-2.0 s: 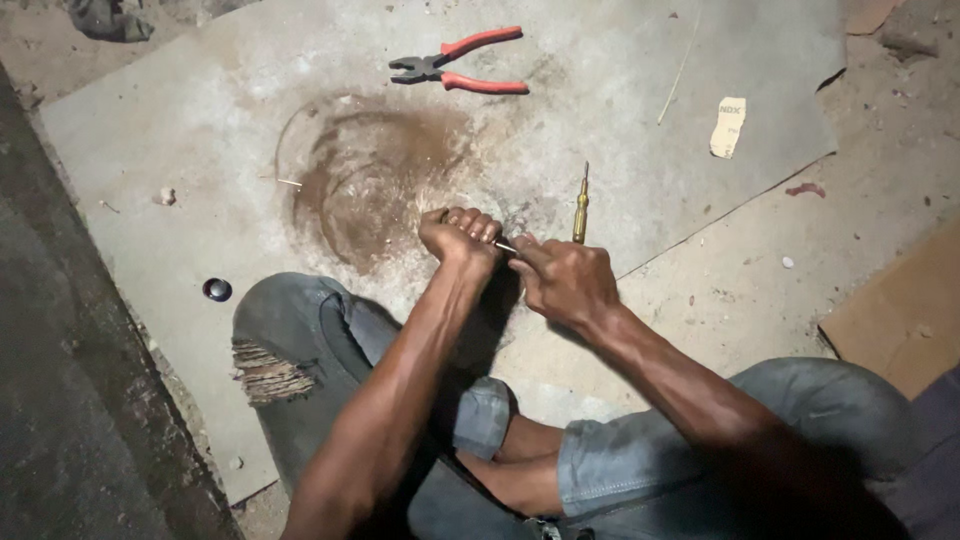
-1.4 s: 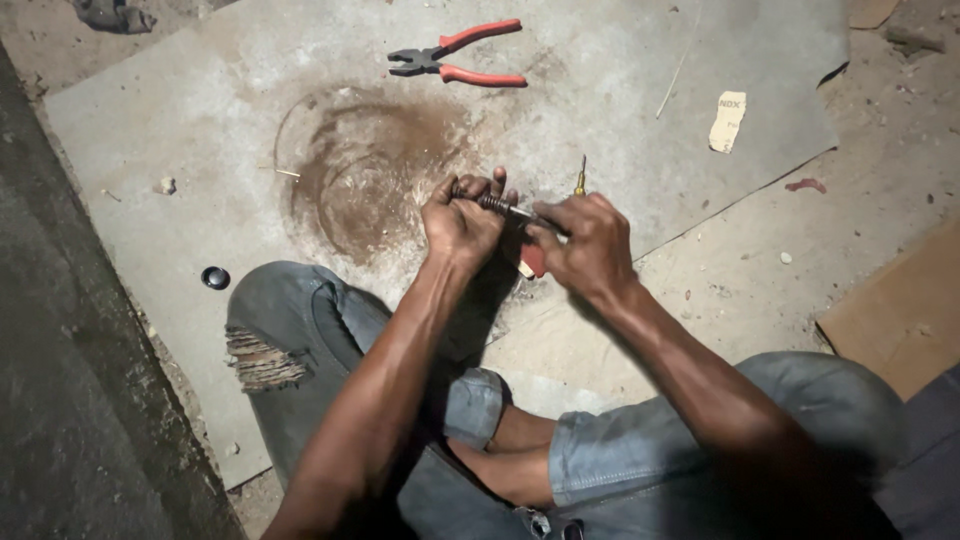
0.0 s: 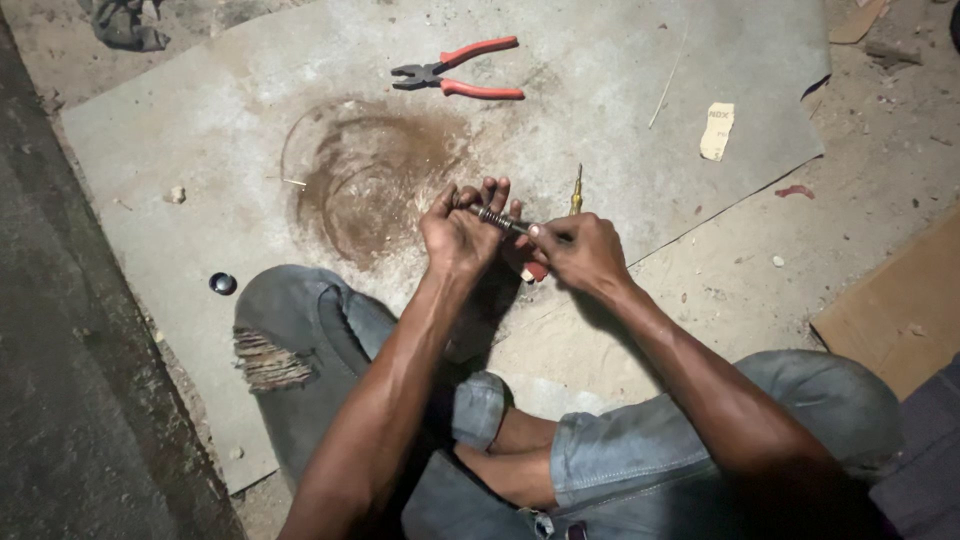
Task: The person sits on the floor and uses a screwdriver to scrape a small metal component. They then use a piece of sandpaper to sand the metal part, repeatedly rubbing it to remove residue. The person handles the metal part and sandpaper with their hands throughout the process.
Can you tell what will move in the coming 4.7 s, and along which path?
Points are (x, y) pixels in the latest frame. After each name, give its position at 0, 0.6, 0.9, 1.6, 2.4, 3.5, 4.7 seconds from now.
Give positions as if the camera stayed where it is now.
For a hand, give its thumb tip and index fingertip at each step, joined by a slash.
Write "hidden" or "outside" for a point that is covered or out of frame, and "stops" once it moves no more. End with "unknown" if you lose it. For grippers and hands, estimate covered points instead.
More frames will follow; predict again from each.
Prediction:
black-handled screwdriver: (540, 233) (541, 234) (541, 234) (545, 240) (545, 249) stops

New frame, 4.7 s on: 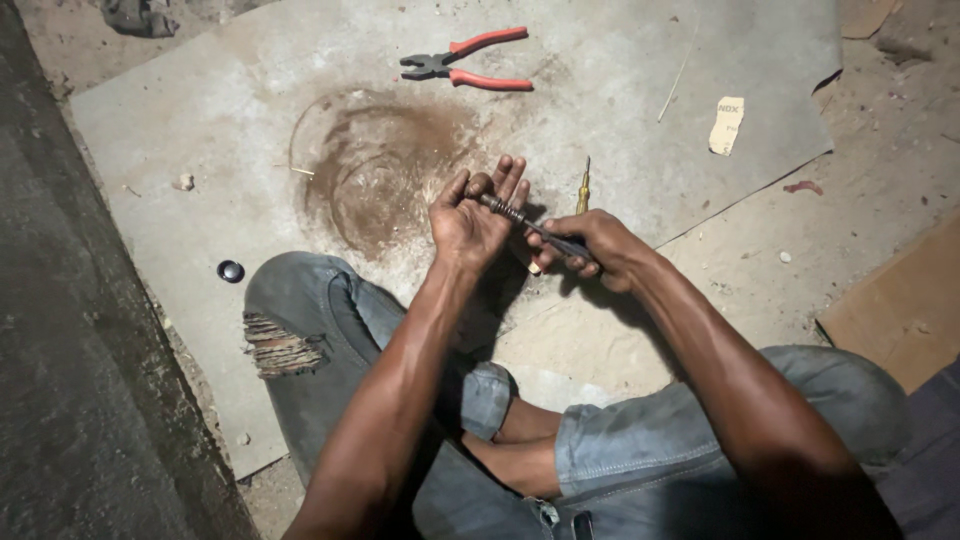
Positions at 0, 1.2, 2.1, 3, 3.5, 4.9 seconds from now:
right hand: (550, 226)/(536, 241) (543, 241)/(547, 226) (556, 237)/(539, 237) (548, 244)/(538, 240) (548, 248)/(539, 226) (543, 231)/(536, 229)

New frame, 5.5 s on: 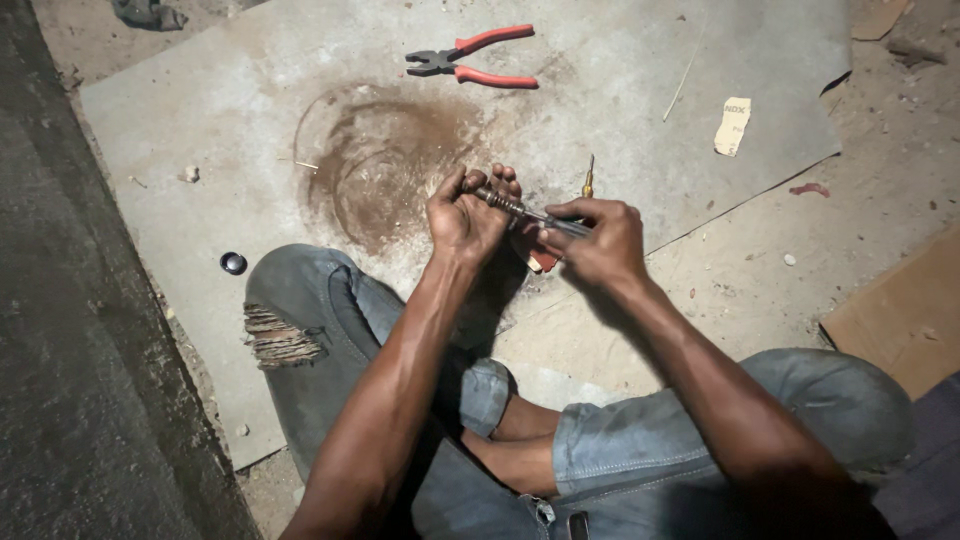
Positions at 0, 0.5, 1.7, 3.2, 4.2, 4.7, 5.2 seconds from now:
black-handled screwdriver: (555, 224) (551, 230) (540, 232) (539, 246) (570, 212) (631, 190) (590, 191)
metal coil spring: (506, 204) (502, 207) (505, 208) (497, 219) (517, 210) (577, 181) (558, 213)
left hand: (459, 167)/(468, 188) (458, 168)/(469, 189) (456, 166)/(472, 190) (455, 176)/(461, 200) (423, 167)/(490, 174) (460, 171)/(484, 165) (479, 170)/(492, 173)
right hand: (550, 241)/(550, 220) (535, 237)/(538, 213) (543, 232)/(544, 224) (545, 238)/(546, 246) (538, 220)/(558, 227) (594, 187)/(603, 196) (574, 201)/(581, 203)

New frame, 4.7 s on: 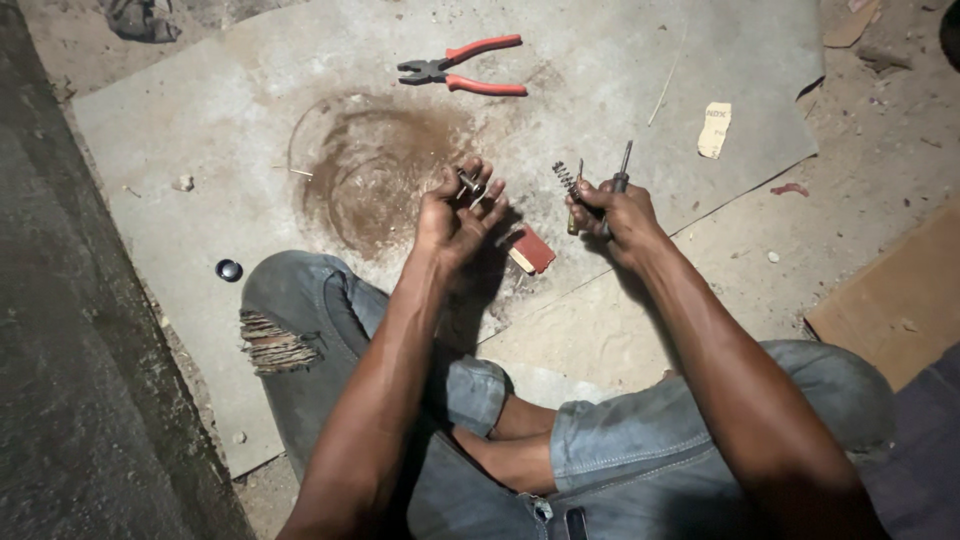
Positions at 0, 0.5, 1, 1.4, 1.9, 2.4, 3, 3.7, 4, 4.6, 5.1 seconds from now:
black-handled screwdriver: (619, 183) (579, 182) (524, 216) stops
metal coil spring: (567, 180) (550, 212) stops
small metal stem component: (470, 185) (479, 187) (484, 200) (491, 198) (485, 205) (514, 204) (516, 207) (508, 208) (517, 211) stops
yellow tester screwdriver: (574, 210) (574, 210) (574, 210) (566, 185) (558, 194) (540, 189) (530, 196) (559, 182) (539, 194) (539, 199) (547, 191)
left hand: (452, 174)/(475, 168) (470, 173)/(483, 176) (473, 181)/(498, 179) (476, 189)/(499, 178) (479, 184)/(488, 183) (503, 193)/(515, 193) (505, 191)/(511, 188) (491, 198)/(508, 192) (508, 202)/(524, 206) (509, 210)/(518, 211) (511, 212)/(522, 215)
right hand: (583, 187)/(592, 196) (564, 202)/(571, 203) (558, 214)/(569, 198) (571, 213)/(576, 198) (574, 192)/(563, 192) (525, 209)/(525, 197) (535, 208)/(544, 199) (543, 210)/(563, 198) (525, 222)/(545, 205) stops

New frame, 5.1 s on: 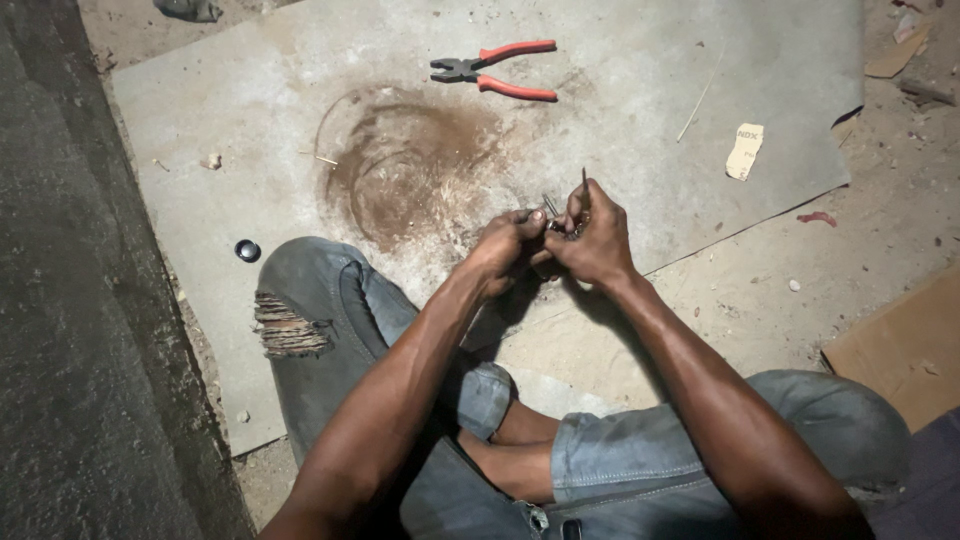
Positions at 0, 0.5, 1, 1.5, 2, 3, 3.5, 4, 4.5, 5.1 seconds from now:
small metal stem component: (547, 222) (541, 224) (541, 221) (535, 220) (536, 221) (528, 219) (530, 216) (530, 219) (541, 238) (537, 251)
yellow tester screwdriver: (585, 208) (602, 200) (582, 216) (577, 214) (583, 213) (577, 220) (573, 223) (577, 231) (580, 240) (568, 253)
left hand: (535, 222)/(546, 225) (527, 217)/(544, 216) (528, 214)/(539, 222) (523, 213)/(536, 214) (524, 212)/(533, 219) (523, 213)/(540, 205) (520, 200)/(537, 218) (522, 202)/(531, 204) (540, 228)/(540, 233) (533, 244)/(532, 255)
right hand: (552, 233)/(571, 213) (558, 225)/(585, 206) (550, 229)/(570, 220) (539, 231)/(564, 219) (546, 228)/(569, 218) (598, 207)/(594, 198) (557, 223)/(549, 210) (548, 227)/(548, 216) (559, 246)/(556, 233) (555, 261)/(552, 247)

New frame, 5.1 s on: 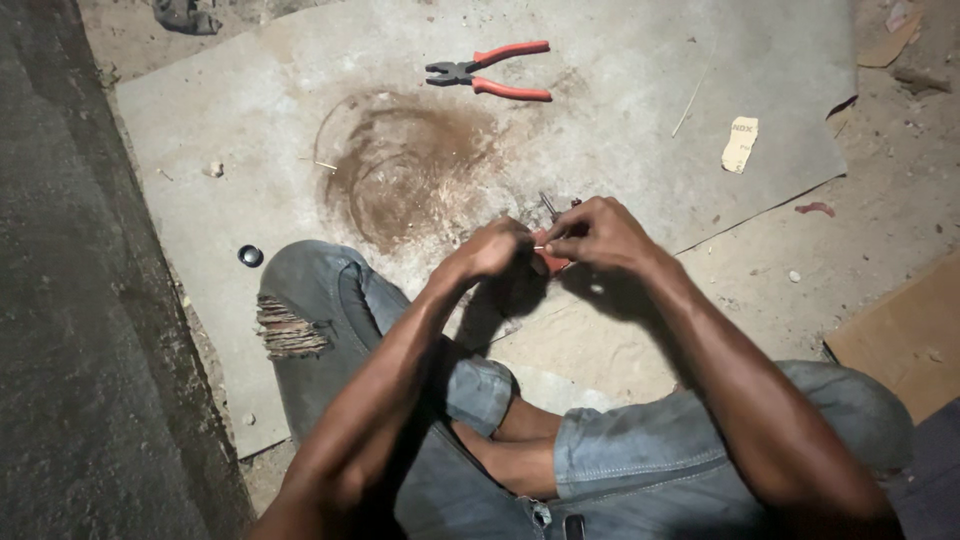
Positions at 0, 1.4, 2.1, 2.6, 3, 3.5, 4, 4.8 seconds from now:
small metal stem component: (534, 245) (533, 228) (533, 222) (533, 234) (523, 221) (530, 215) (539, 216) (532, 209)
yellow tester screwdriver: (564, 246) (582, 223) (566, 225) (571, 231) (575, 223) (579, 227) (561, 221) (546, 221)
left hand: (529, 237)/(529, 249) (529, 213)/(547, 233) (516, 213)/(529, 222) (532, 219)/(538, 231) (519, 206)/(542, 210) (519, 206)/(548, 202) (547, 220)/(558, 206) (531, 212)/(531, 199)
right hand: (551, 253)/(548, 240) (567, 227)/(567, 218) (554, 229)/(552, 223) (552, 242)/(553, 233) (558, 227)/(561, 217) (558, 219)/(557, 214) (564, 222)/(567, 225) (549, 225)/(560, 223)

